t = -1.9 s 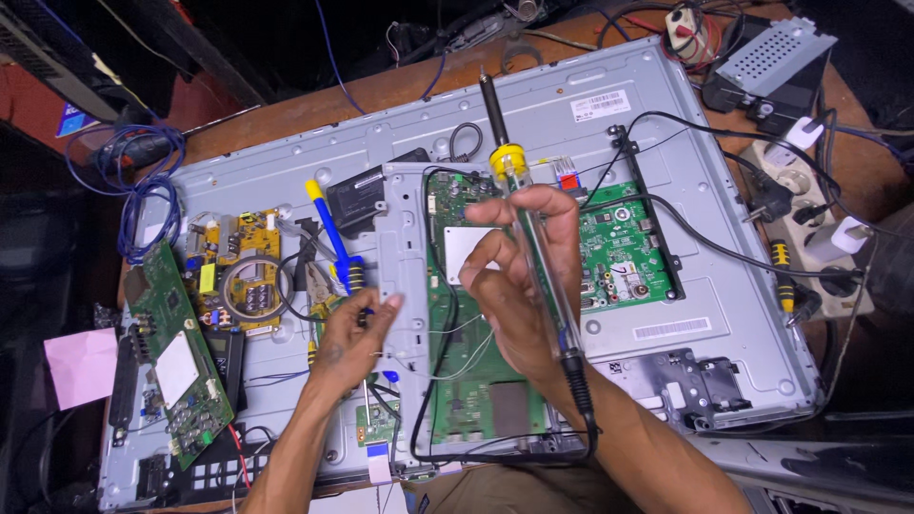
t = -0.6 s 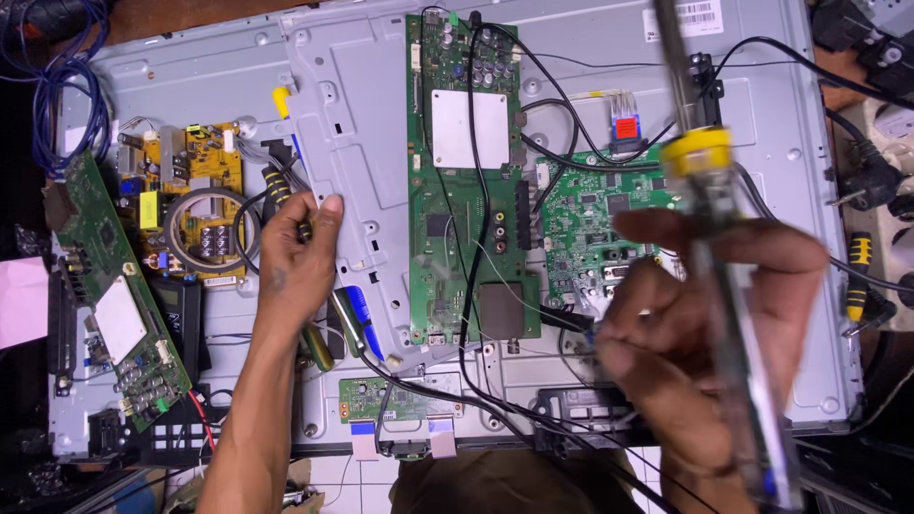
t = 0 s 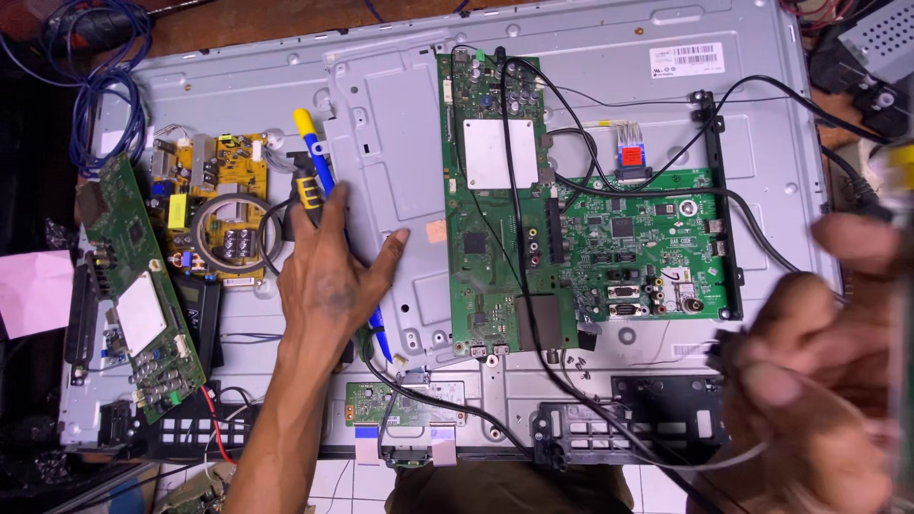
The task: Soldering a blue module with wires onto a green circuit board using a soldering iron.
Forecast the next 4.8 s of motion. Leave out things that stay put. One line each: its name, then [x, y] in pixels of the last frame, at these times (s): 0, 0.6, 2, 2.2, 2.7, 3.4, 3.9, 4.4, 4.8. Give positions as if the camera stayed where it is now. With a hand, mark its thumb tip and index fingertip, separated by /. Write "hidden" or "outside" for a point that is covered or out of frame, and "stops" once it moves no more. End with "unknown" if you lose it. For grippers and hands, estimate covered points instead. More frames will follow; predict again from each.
soldering iron with clear handle and yellow collar: [904, 243] [661, 247] [268, 254] [217, 264] [202, 260] [575, 301] [767, 320] [750, 302] [772, 320]
grey metal mounting plate: [400, 200] [413, 196] [182, 331] [150, 320] [134, 346] [146, 328] stops
long green circuit board with white heatsink: [500, 200] [522, 212] [522, 212] [522, 212] [522, 212] [522, 212] [540, 210] [530, 207] [555, 178]
black and yellow screwdriver: [308, 193] [318, 213] [3, 387] outside outside [354, 293] [460, 175] [433, 152] [440, 125]
thin silver solder wire: [714, 463] [526, 386] hidden hidden hidden hidden [632, 415] [619, 401] [622, 410]
left hand: [403, 243]/[341, 191] [388, 224]/[366, 223] [82, 395]/[77, 357] [63, 370]/[49, 342] [2, 386]/outside [409, 358]/[402, 289] [511, 223]/[476, 180] [491, 189]/[477, 195] [516, 159]/[505, 167]
right hand: [767, 373]/[843, 239] [575, 307]/[648, 261] [273, 343]/[262, 275] [230, 344]/[208, 280] [217, 342]/[194, 277] [491, 366]/[562, 319] [656, 377]/[759, 338] [648, 360]/[742, 316] [644, 380]/[761, 346]

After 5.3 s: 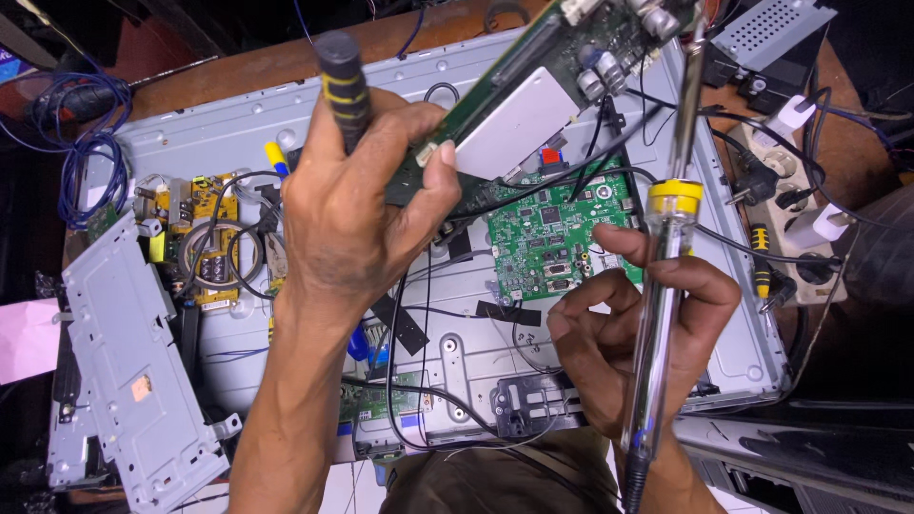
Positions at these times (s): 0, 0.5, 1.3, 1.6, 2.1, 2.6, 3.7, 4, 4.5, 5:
soldering iron with clear handle and yellow collar: [664, 257] outside outside outside [869, 244] [819, 349] hidden hidden [555, 226] [597, 237]
long green circuit board with white heatsink: [493, 143] [360, 241] [355, 221] [374, 206] [387, 213] [390, 216] [379, 207] [379, 207] [379, 207] [378, 216]
black and yellow screwdriver: [346, 93] [429, 136] [450, 137] [470, 111] [449, 112] [391, 188] [498, 231] [550, 433] [487, 255] [505, 252]
thin silver solder wire: [521, 350] [636, 335] [709, 465] [697, 467] [624, 339] [655, 392] [736, 484] [745, 493] [464, 361] hidden
left hand: [442, 150]/[438, 122] [411, 174]/[380, 195] [439, 181]/[399, 181] [434, 169]/[416, 166] [449, 168]/[428, 162] [398, 245]/[397, 205] [507, 278]/[504, 268] [531, 451]/[519, 433] [491, 318]/[493, 292] [500, 303]/[502, 295]
right hand: [564, 322]/[659, 296] [698, 336]/[894, 386] [818, 350]/[821, 359] [771, 330]/outside [688, 311]/[859, 290] [712, 297]/[741, 289] outside [873, 394]/[873, 405] [481, 292]/[547, 230] [507, 315]/[585, 247]

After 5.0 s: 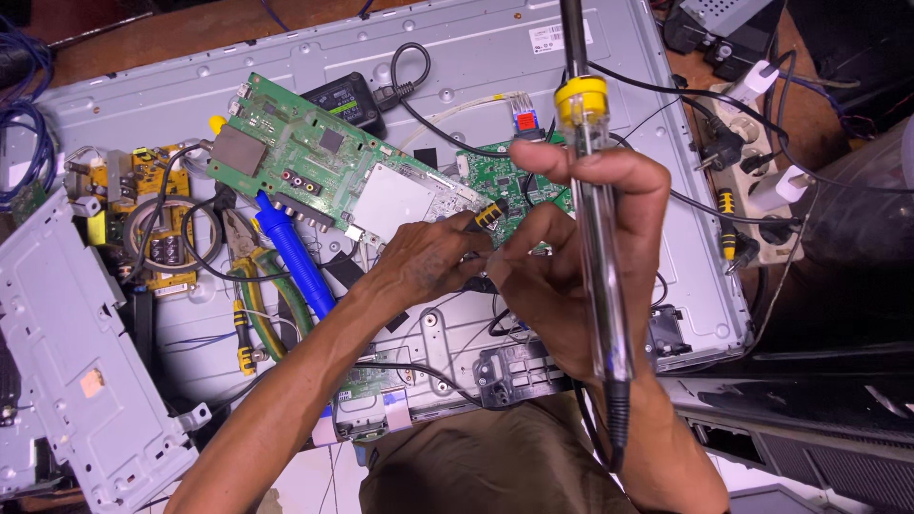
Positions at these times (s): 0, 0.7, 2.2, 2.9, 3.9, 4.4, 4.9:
soldering iron with clear handle and yellow collar: [591, 186] [531, 178] [641, 171] [680, 174] [697, 175] [546, 181] [514, 201]
long green circuit board with white heatsink: [350, 178] [365, 181] [357, 179] [343, 181] [387, 185] [388, 228] [387, 229]
black and yellow screwdriver: [484, 217] hidden [440, 164] [481, 169] [506, 276] [477, 294] [330, 245]
left hand: [480, 270]/[481, 262] [480, 262]/[475, 259] [484, 244]/[454, 183] [501, 238]/[465, 213] [483, 311]/[462, 290] [463, 369]/[452, 323] [364, 287]/[357, 281]
right hand: [497, 274]/[582, 194] [449, 282]/[512, 193] [529, 277]/[637, 191] [551, 272]/[666, 190] [558, 276]/[691, 193] [480, 248]/[533, 187] [468, 258]/[503, 220]

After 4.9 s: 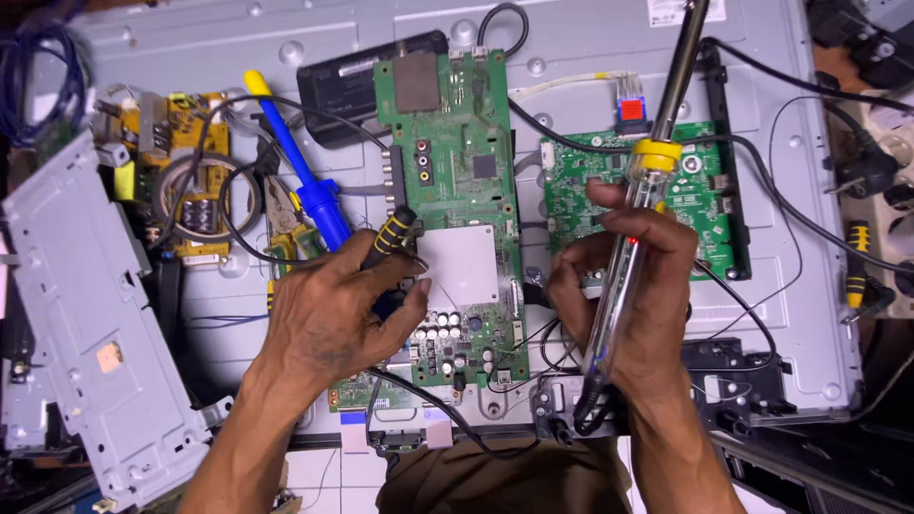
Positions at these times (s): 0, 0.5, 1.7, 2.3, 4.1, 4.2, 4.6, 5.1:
soldering iron with clear handle and yellow collar: [637, 214] [632, 217] [518, 232] [513, 234] [660, 250] [616, 267] [533, 263] [613, 234]
black and yellow screwdriver: [390, 236] [363, 222] [411, 230] [408, 231] [441, 242] stops
left hand: [424, 291]/[416, 281] [400, 282]/[406, 265] [447, 293]/[453, 272] [447, 294]/[451, 271] [444, 325]/[446, 321] [468, 327]/[456, 323] [542, 326]/[587, 315] [596, 206]/[601, 208]
right hand: [559, 275]/[621, 238] [551, 285]/[618, 250] [478, 292]/[487, 255] [480, 291]/[490, 251] [645, 246]/[657, 263] [574, 285]/[580, 243] [547, 261]/[532, 216] [600, 378]/[605, 327]

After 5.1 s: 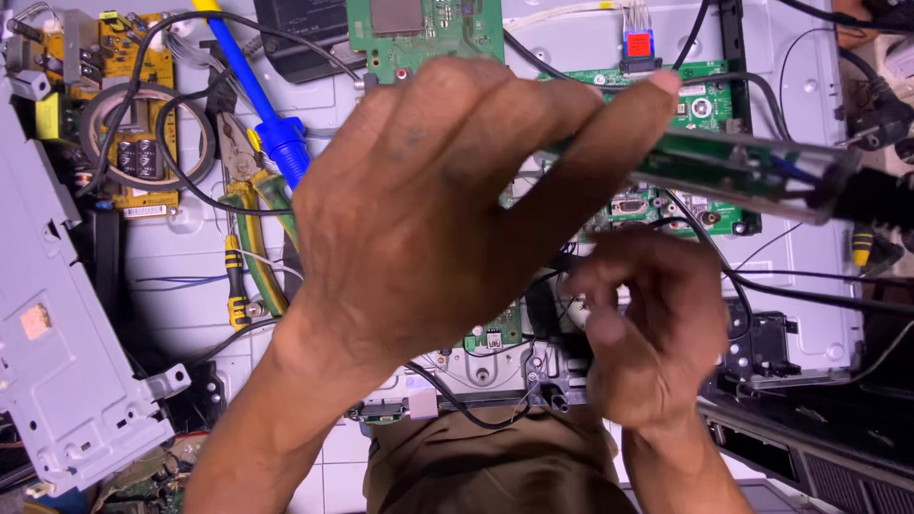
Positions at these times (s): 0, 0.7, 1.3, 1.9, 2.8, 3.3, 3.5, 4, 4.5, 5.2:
soldering iron with clear handle and yellow collar: [643, 148] [587, 260] [613, 303] [608, 280] [593, 271] [584, 271] [585, 272] [585, 278] [600, 279] [593, 280]
left hand: [620, 117]/[631, 112] [431, 307]/[396, 288] [438, 320]/[436, 312] [424, 327]/[433, 315] [437, 330]/[450, 309] [437, 327]/[446, 309] [436, 329]/[445, 311] [454, 350]/[446, 313] [475, 355]/[443, 314] [474, 353]/[444, 314]
right hand: [611, 337]/[613, 281] [702, 312]/[651, 264] [736, 305]/[716, 308] [675, 217]/[678, 267] [667, 239]/[675, 248] [671, 252]/[654, 249] [676, 255]/[660, 249] [676, 268]/[658, 257] [711, 265]/[674, 255] [690, 278]/[662, 264]

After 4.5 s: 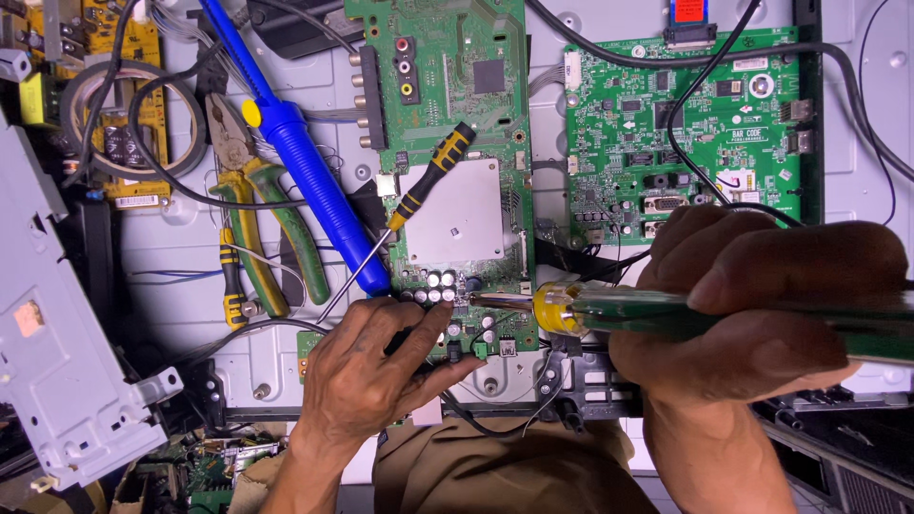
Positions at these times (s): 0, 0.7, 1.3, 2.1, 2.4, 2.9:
right hand: [795, 327]/[725, 278] [755, 330]/[707, 288] [742, 328]/[706, 291] [737, 339]/[702, 296] [744, 336]/[706, 294] [750, 348]/[696, 307]

